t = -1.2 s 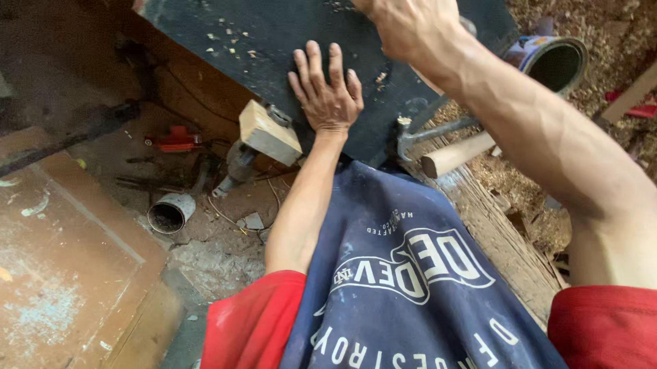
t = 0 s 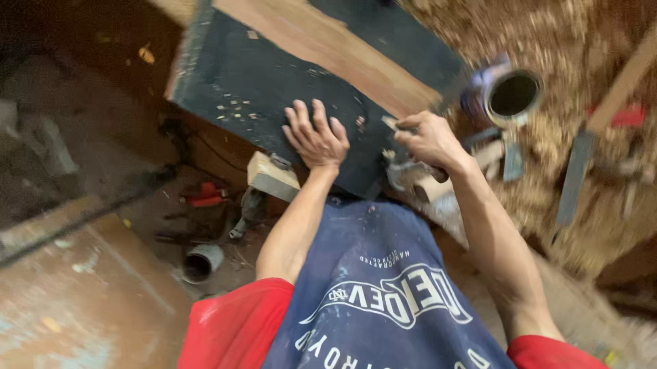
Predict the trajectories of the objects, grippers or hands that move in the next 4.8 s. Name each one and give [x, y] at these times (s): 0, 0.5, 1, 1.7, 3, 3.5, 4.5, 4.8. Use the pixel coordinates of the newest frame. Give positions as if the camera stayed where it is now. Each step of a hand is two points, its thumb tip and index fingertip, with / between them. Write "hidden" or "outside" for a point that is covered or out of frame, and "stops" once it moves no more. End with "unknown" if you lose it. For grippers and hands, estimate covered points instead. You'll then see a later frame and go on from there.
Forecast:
metal putty knife: [398, 126] hidden hidden [444, 136] [394, 112] [368, 91] [433, 117] [310, 35]

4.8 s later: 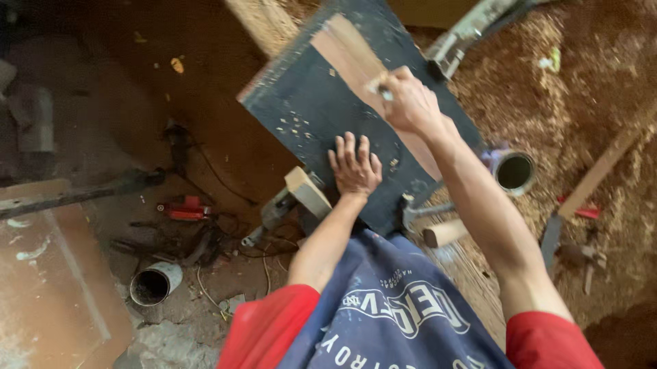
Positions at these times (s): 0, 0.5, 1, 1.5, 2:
metal putty knife: [383, 89] [393, 110] [402, 131] [411, 150] [274, 14]
right hand: [387, 103]/[379, 88] [373, 77]/[374, 69] [457, 194]/[458, 190] [415, 142]/[411, 142] [275, 16]/[275, 2]

